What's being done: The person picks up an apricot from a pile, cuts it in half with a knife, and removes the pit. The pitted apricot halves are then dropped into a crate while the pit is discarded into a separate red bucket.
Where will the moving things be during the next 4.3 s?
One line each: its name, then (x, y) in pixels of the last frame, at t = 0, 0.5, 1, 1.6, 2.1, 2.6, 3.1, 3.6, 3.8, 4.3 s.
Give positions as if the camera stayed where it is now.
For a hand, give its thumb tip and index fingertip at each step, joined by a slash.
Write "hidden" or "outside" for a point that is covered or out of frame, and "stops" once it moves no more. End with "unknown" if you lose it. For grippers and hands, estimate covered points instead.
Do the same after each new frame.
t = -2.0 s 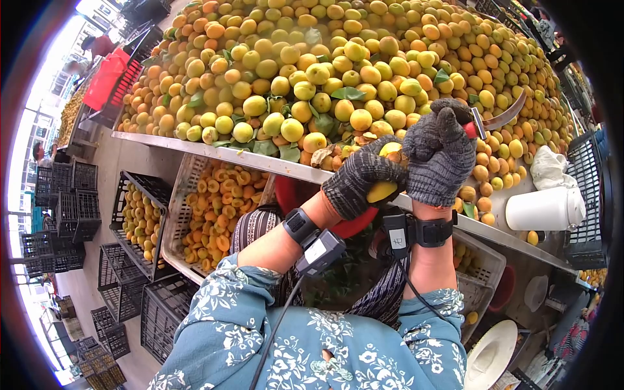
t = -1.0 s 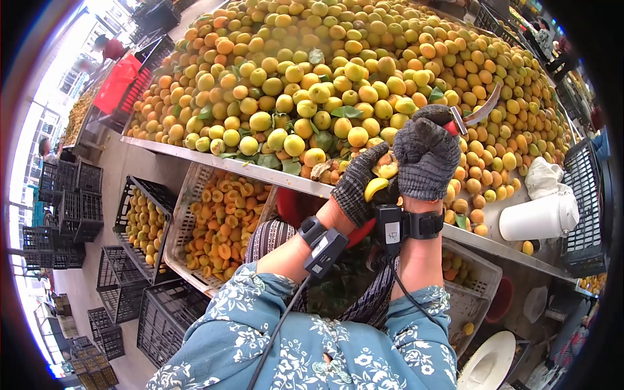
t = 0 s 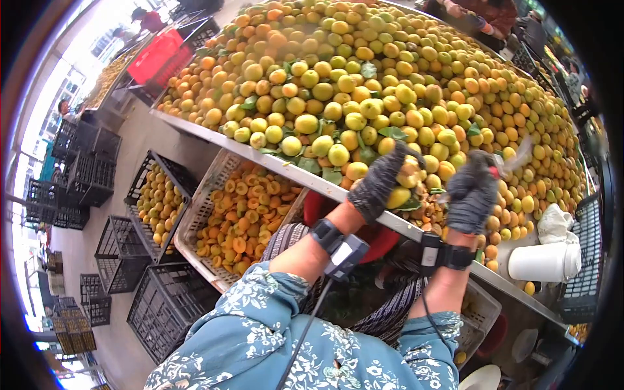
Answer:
curved knife with red handle: (499, 168) (424, 155) (417, 150) (426, 154) (437, 159) (410, 183) (413, 185) (420, 200) (406, 198) (405, 188)
yellow apricot: (405, 185) (397, 192) (390, 198) (401, 169) (376, 151) (325, 140) (367, 192) (365, 234) (295, 221) hidden
apricot pit: (410, 168) hidden hidden hidden (408, 180) hidden hidden hidden hidden hidden
left hand: (398, 149)/(416, 164) (395, 169)/(404, 149) (399, 162)/(405, 152) (399, 147)/(407, 150) (377, 135)/(386, 129) (311, 114)/(338, 116) (377, 177)/(382, 160) (388, 207)/(382, 201) (311, 198)/(314, 197) (223, 172)/(220, 163)
right hand: (475, 156)/(471, 156) (409, 149)/(402, 148) (406, 160)/(401, 153) (414, 163)/(413, 154) (417, 177)/(414, 163) (388, 198)/(387, 185) (387, 189)/(390, 179) (397, 202)/(397, 203) (385, 199)/(387, 199) (383, 191)/(385, 185)

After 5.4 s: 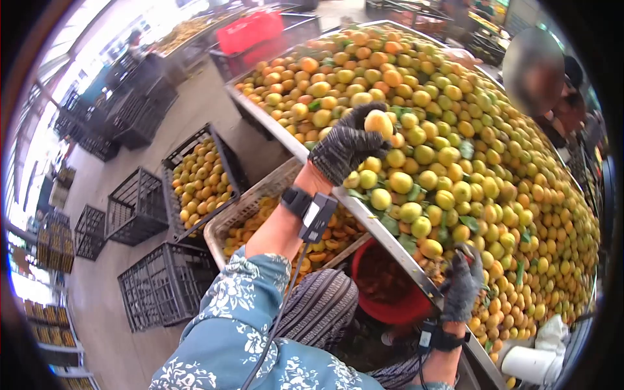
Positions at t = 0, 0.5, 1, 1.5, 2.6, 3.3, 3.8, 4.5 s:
curved knife with red handle: (468, 253) (489, 266) (486, 267) (475, 263) (483, 264) stops
orange-yellow apricot: (378, 125) (487, 218) (492, 231) (485, 231) (486, 248) (486, 251) (483, 242) (486, 249)
left hand: (381, 136)/(383, 110) (493, 231)/(494, 204) (497, 242)/(500, 221) (491, 240)/(492, 219) (492, 243)/(494, 234) (493, 244)/(493, 237) (482, 237)/(485, 234) (483, 251)/(491, 242)
right hand: (459, 254)/(459, 248) (493, 271)/(483, 264) (485, 269)/(477, 265) (474, 267)/(470, 262) (478, 269)/(472, 262) (477, 269)/(473, 264) (478, 266)/(472, 263) (476, 270)/(477, 260)

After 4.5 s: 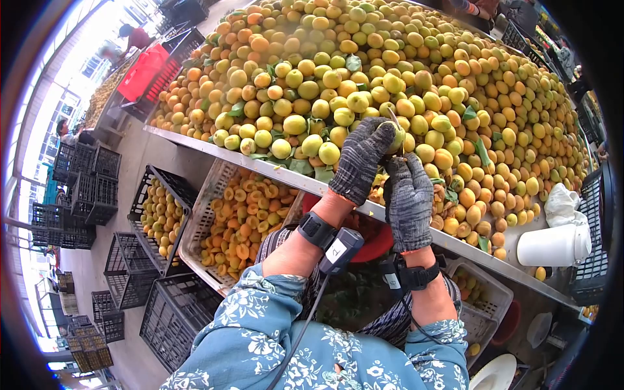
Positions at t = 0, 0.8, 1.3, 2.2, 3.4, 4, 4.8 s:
curved knife with red handle: (401, 154) (400, 156) (392, 163) (389, 155) (430, 149) (440, 147) (429, 151)
orange-yellow apricot: (392, 137) (393, 141) (378, 129) (384, 141) (412, 157) (402, 157) (399, 160)
left hand: (388, 141)/(395, 128) (386, 151)/(390, 128) (362, 115)/(377, 119) (374, 130)/(386, 123) (406, 139)/(414, 151) (407, 161)/(406, 154) (381, 138)/(394, 137)
right hand: (394, 164)/(394, 154) (391, 174)/(390, 159) (384, 173)/(382, 168) (382, 171)/(388, 158) (401, 167)/(409, 140) (407, 163)/(408, 140) (410, 172)/(406, 142)

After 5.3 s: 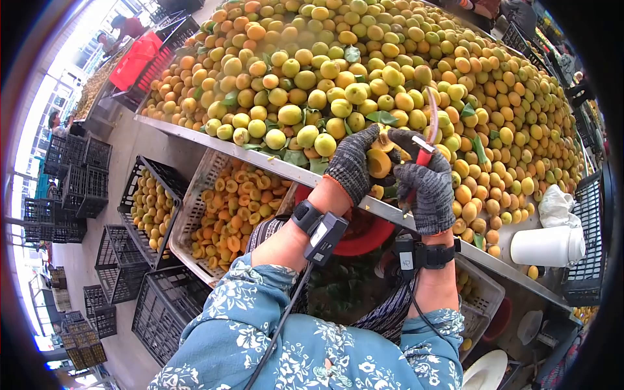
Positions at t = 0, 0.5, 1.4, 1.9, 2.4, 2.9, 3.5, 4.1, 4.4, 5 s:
curved knife with red handle: (425, 147) (500, 151) (505, 154) (496, 147) (490, 147) (481, 148) (477, 157) (403, 164) (438, 160) (442, 161)
orange-yellow apricot: (384, 156) (405, 170) (417, 183) (414, 183) (410, 186) (410, 185) (418, 177) (346, 139) (324, 136) (190, 202)
apricot pit: hidden (414, 160) (426, 177) (423, 177) (418, 180) (417, 180) (424, 178) (370, 215) hidden hidden
left hand: (374, 132)/(388, 132) (401, 169)/(409, 150) (418, 209)/(433, 198) (420, 203)/(429, 198) (415, 201)/(423, 193) (414, 203)/(426, 181) (429, 191)/(427, 163) (365, 147)/(365, 131) (311, 102)/(334, 117) (182, 184)/(194, 188)
right hand: (403, 166)/(400, 138) (485, 136)/(476, 132) (473, 137)/(475, 129) (471, 132)/(469, 127) (476, 135)/(466, 131) (465, 135)/(452, 133) (468, 142)/(458, 145) (378, 168)/(375, 165) (419, 157)/(410, 152) (425, 153)/(417, 153)

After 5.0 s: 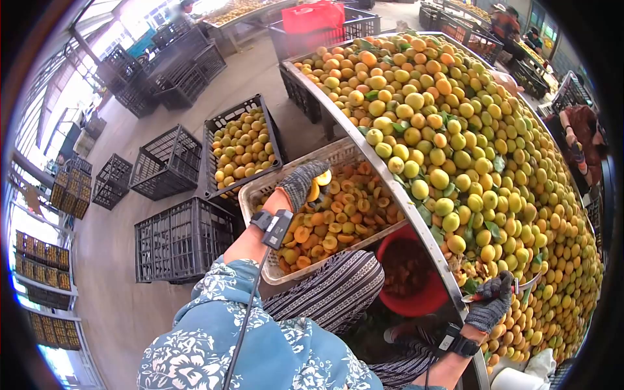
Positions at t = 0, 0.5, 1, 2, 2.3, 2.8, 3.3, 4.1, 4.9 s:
curved knife with red handle: (515, 288) (512, 274) (513, 268) (486, 250) (486, 251) (488, 247) (484, 243) (481, 251) hidden
orange-yellow apricot: hidden hidden hidden (491, 215) (493, 218) (490, 228) (487, 232) (484, 226) (481, 223)
left hand: (325, 163)/(330, 174) (350, 94)/(341, 88) (360, 97)/(357, 87) (499, 230)/(501, 208) (500, 231)/(501, 214) (495, 243)/(497, 223) (492, 223)/(494, 226) (496, 222)/(490, 228) (497, 225)/(488, 232)
right hand: (510, 276)/(503, 272) (503, 264)/(500, 260) (505, 258)/(500, 256) (484, 254)/(479, 251) (487, 255)/(478, 252) (482, 250)/(478, 244) (478, 250)/(475, 242) (470, 262)/(474, 254) (473, 252)/(472, 247)

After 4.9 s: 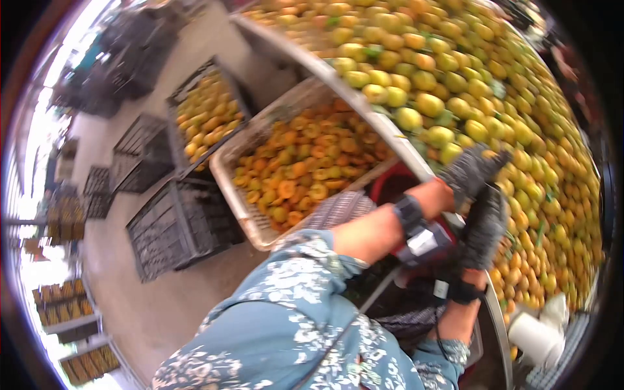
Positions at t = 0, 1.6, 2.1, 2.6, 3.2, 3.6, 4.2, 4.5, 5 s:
curved knife with red handle: hidden (498, 196) (538, 208) (536, 212) (568, 249) (568, 252) (564, 250) (557, 249) (551, 242)
orange-yellow apricot: (490, 158) (488, 144) (508, 204) (510, 198) (504, 218) (507, 229) (507, 231) (503, 231) (493, 226)
left hand: (510, 162)/(498, 168) (491, 125)/(493, 134) (511, 191)/(507, 197) (499, 204)/(511, 189) (507, 248)/(516, 216) (503, 256)/(513, 233) (498, 257)/(514, 250) (506, 256)/(515, 244) (487, 250)/(495, 228)
right hand: (483, 192)/(481, 185) (494, 198)/(488, 196) (521, 212)/(520, 189) (515, 207)/(524, 189) (567, 239)/(560, 231) (567, 234)/(559, 223) (552, 229)/(552, 224) (545, 224)/(547, 222) (536, 217)/(540, 217)

